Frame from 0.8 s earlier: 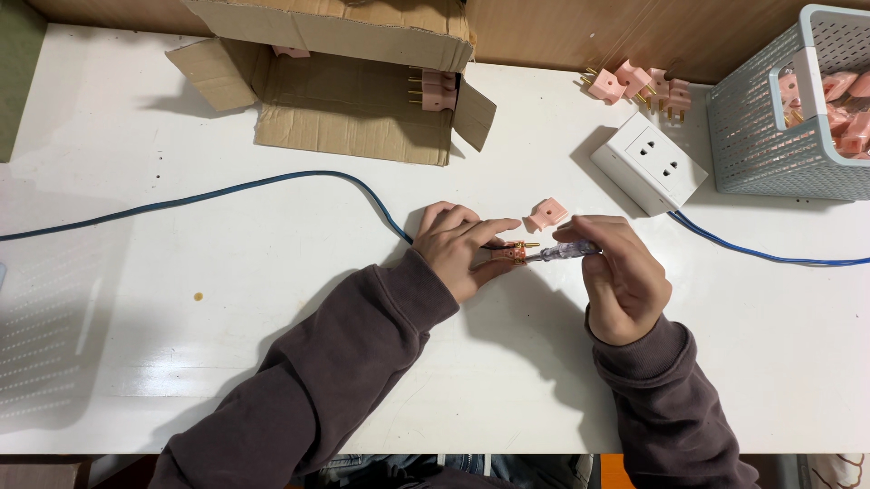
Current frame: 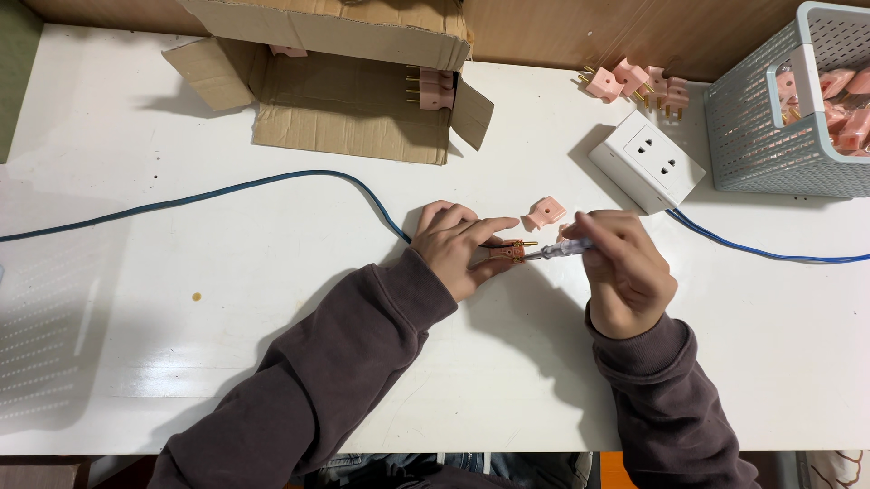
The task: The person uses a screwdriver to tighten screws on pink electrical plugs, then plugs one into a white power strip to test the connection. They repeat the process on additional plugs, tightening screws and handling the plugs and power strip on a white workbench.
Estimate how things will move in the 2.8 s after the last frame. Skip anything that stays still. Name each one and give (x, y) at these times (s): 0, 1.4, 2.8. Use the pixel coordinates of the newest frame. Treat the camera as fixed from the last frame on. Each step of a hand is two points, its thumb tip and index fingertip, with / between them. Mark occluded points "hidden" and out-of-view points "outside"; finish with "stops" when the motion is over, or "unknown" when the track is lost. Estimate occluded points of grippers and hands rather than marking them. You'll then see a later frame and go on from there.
clear-handled screwdriver: (560, 250) (561, 253) (579, 190)
left hand: (508, 266)/(513, 226) (509, 266)/(514, 225) (495, 263)/(486, 234)
right hand: (584, 253)/(581, 221) (573, 260)/(581, 221) (560, 253)/(566, 222)

